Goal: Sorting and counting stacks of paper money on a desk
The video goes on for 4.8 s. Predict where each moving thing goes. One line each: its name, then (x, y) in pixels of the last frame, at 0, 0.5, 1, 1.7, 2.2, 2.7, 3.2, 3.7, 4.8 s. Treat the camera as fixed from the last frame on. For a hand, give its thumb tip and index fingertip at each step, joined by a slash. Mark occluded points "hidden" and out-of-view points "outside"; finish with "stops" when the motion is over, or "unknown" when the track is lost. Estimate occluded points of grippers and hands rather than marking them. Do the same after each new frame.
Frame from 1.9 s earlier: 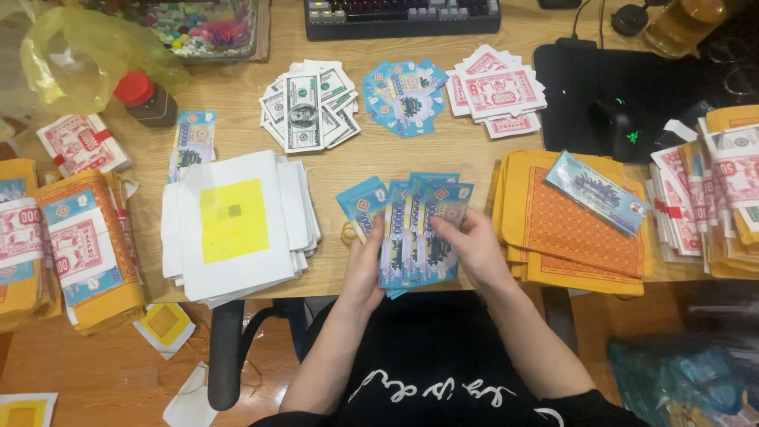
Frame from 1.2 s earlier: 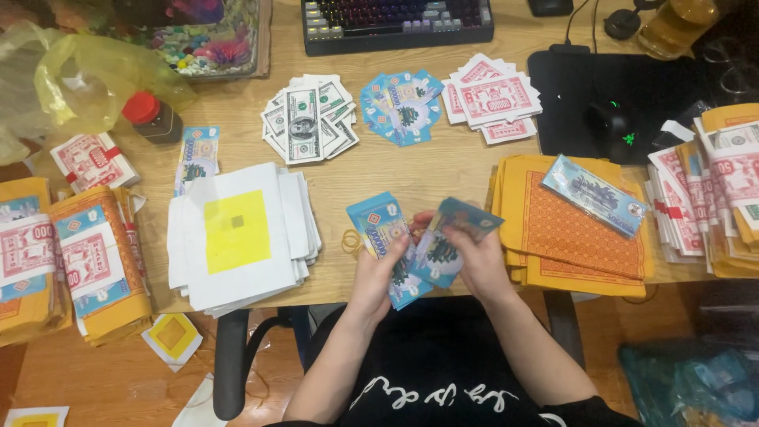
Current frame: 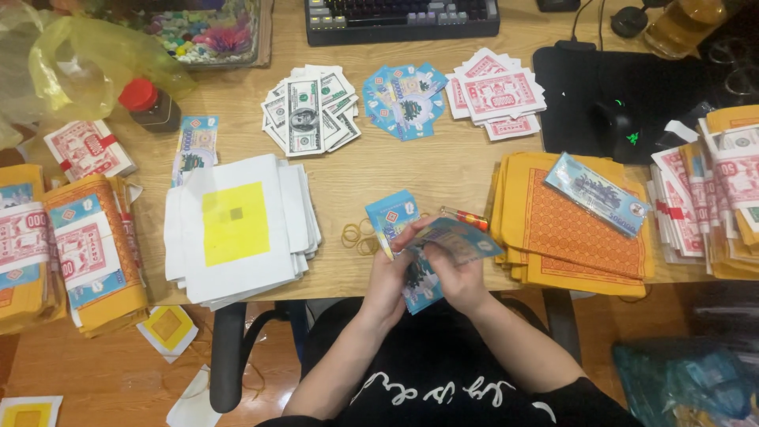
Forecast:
stack of blue banknotes: (401, 243) (395, 245) (334, 226) (364, 225) (367, 234) (386, 238) (379, 237) stops
small bunch of blue banknotes: (451, 241) (460, 234) (406, 217) (411, 93) (408, 103) stops
small bunch of blue banknotes: hidden hidden hidden hidden hidden (425, 212) (444, 239) (424, 242) (434, 246)
left hand: (419, 245)/(425, 222) (415, 251)/(416, 224) (370, 219)/(347, 206) (382, 218)/(385, 206) (386, 227)/(380, 213) (392, 223)/(397, 215) (402, 227)/(390, 213) (415, 241)/(392, 212) (423, 246)/(403, 215)
right hand: (409, 243)/(403, 238) (437, 229)/(420, 222) (438, 206)/(441, 196) (434, 95)/(443, 96) (404, 203)/(399, 185) (424, 212)/(425, 204) (435, 236)/(437, 227) (414, 252)/(428, 237) (427, 263)/(425, 243)

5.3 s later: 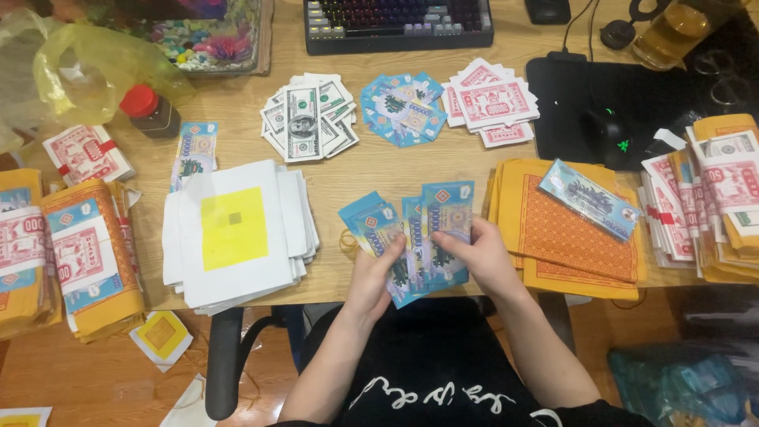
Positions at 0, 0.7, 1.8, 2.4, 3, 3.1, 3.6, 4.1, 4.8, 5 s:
stack of blue banknotes: (379, 241) (399, 254) (405, 252) (384, 251) (359, 235) (361, 234) (355, 229) (378, 249) (405, 253) (394, 249)
small bunch of blue banknotes: (439, 237) (471, 244) (439, 253) (449, 231) (427, 110) (412, 109) stops
small bunch of blue banknotes: hidden hidden hidden hidden hidden hidden hidden hidden (481, 227) (466, 247)
left hand: (405, 231)/(394, 211) (423, 242)/(419, 231) (427, 264)/(425, 238) (424, 249)/(407, 227) (367, 221)/(370, 209) (373, 219)/(372, 208) (382, 221)/(376, 216) (411, 244)/(399, 233) (413, 232)/(417, 228) (409, 237)/(411, 232)
right hand: (426, 239)/(432, 224) (455, 245)/(447, 209) (399, 266)/(395, 253) (434, 224)/(420, 207) (447, 86)/(447, 89) (431, 84)/(432, 84) (411, 74)/(413, 77) (402, 279)/(395, 220) (472, 225)/(470, 222) (446, 241)/(450, 246)

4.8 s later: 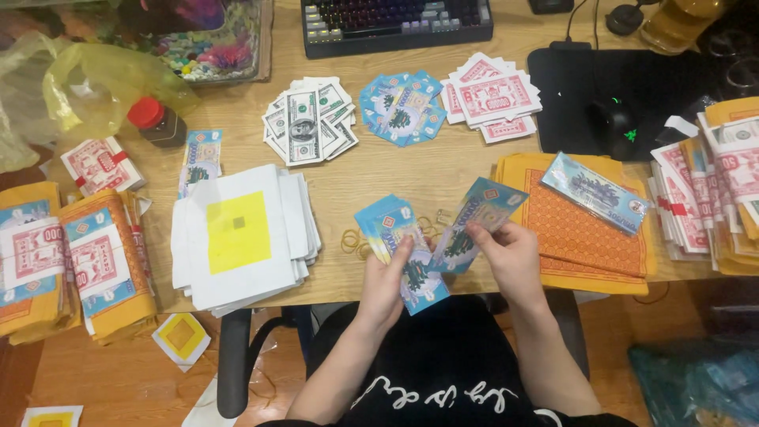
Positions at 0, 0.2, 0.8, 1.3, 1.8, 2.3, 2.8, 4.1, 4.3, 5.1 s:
stack of blue banknotes: (402, 254) (391, 250) (380, 247) (392, 252) (381, 249) (393, 252) (391, 254) (411, 264) (413, 262) (420, 269)
small bunch of blue banknotes: (477, 225) (461, 247) (435, 258) (435, 256) (467, 229) (437, 258) (446, 255) (500, 239) (481, 250) (490, 258)
left hand: (409, 233)/(413, 228) (405, 238)/(408, 233) (417, 246)/(403, 232) (441, 260)/(421, 240) (409, 239)/(398, 229) (427, 252)/(415, 234) (421, 242)/(412, 236) (434, 270)/(426, 245) (440, 264)/(432, 239) (440, 264)/(434, 250)
right hand: (467, 224)/(466, 221) (441, 241)/(445, 246) (428, 257)/(428, 240) (425, 261)/(430, 236) (464, 229)/(480, 203) (426, 253)/(426, 238) (426, 259)/(437, 235) (492, 240)/(487, 208) (465, 260)/(457, 225) (447, 269)/(432, 248)

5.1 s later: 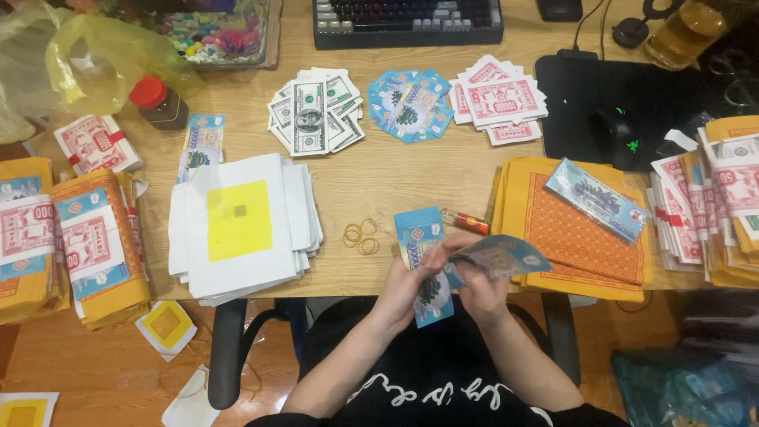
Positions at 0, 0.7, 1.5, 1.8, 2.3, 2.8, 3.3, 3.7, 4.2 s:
stack of blue banknotes: (423, 264) (415, 261) (327, 224) (325, 222) (345, 223) (354, 234) (393, 245) (396, 247) (384, 245)
small bunch of blue banknotes: (496, 256) (492, 249) (396, 218) (401, 115) (412, 104) stops
small bunch of blue banknotes: hidden hidden hidden hidden hidden hidden (427, 239) (467, 257) (439, 271)
left hand: (444, 260)/(438, 246) (444, 257)/(433, 237) (364, 217)/(342, 210) (339, 209)/(336, 200) (356, 209)/(360, 200) (373, 218)/(359, 205) (407, 230)/(412, 230) (415, 233)/(418, 227) (426, 248)/(413, 228)
right hand: (455, 264)/(441, 243) (481, 243)/(460, 237) (444, 213)/(432, 205) (429, 141)/(430, 136) (424, 112)/(429, 114) (380, 232)/(378, 194) (427, 229)/(433, 218) (468, 244)/(467, 238) (436, 261)/(442, 254)

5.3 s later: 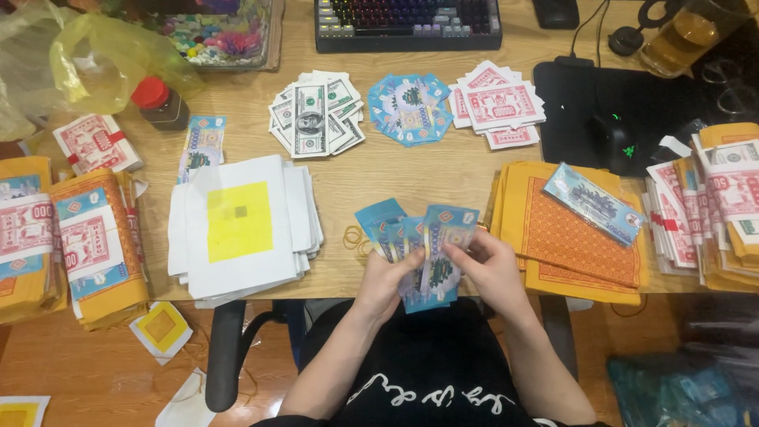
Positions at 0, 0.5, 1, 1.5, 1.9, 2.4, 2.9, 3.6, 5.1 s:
stack of blue banknotes: (390, 243) (373, 238) (381, 238) (382, 237) (382, 237) (381, 237) (381, 237) (385, 241) (408, 258)
small bunch of blue banknotes: (440, 255) (446, 257) (444, 250) (443, 249) (444, 248) (442, 250) (435, 251) (439, 256) (484, 242)
left hand: (432, 248)/(422, 228) (419, 237)/(401, 220) (418, 235)/(407, 219) (419, 238)/(409, 218) (412, 232)/(409, 218) (412, 235)/(408, 216) (412, 232)/(407, 217) (421, 237)/(411, 223) (427, 246)/(422, 238)
right hand: (437, 246)/(442, 236) (458, 242)/(458, 230) (449, 239)/(454, 225) (445, 237)/(449, 224) (447, 236)/(448, 227) (449, 235)/(458, 220) (438, 247)/(445, 238) (442, 248)/(462, 207) (477, 240)/(471, 217)

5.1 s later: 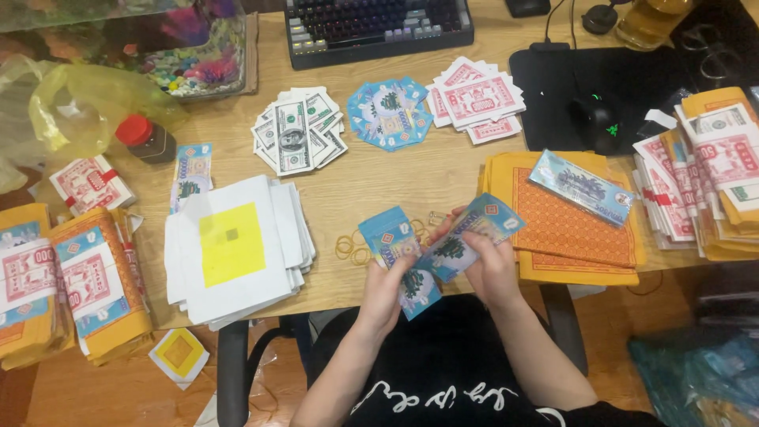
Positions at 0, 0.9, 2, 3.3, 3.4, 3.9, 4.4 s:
stack of blue banknotes: (400, 261) (400, 261) (358, 246) (382, 248) (377, 246) (374, 253) (370, 251)
small bunch of blue banknotes: (470, 237) (448, 249) (402, 99) (380, 115) stops
small bunch of blue banknotes: hidden hidden hidden (453, 213) (460, 219) (439, 239) (436, 271)
left hand: (417, 247)/(413, 240) (410, 248)/(411, 239) (362, 228)/(370, 220) (398, 237)/(403, 233) (394, 239)/(394, 232) (405, 250)/(393, 241) (408, 243)/(393, 233)
right hand: (464, 236)/(456, 214) (434, 251)/(427, 224) (434, 89)/(436, 92) (445, 208)/(448, 199) (453, 215)/(453, 206) (427, 243)/(428, 231) (413, 255)/(415, 243)

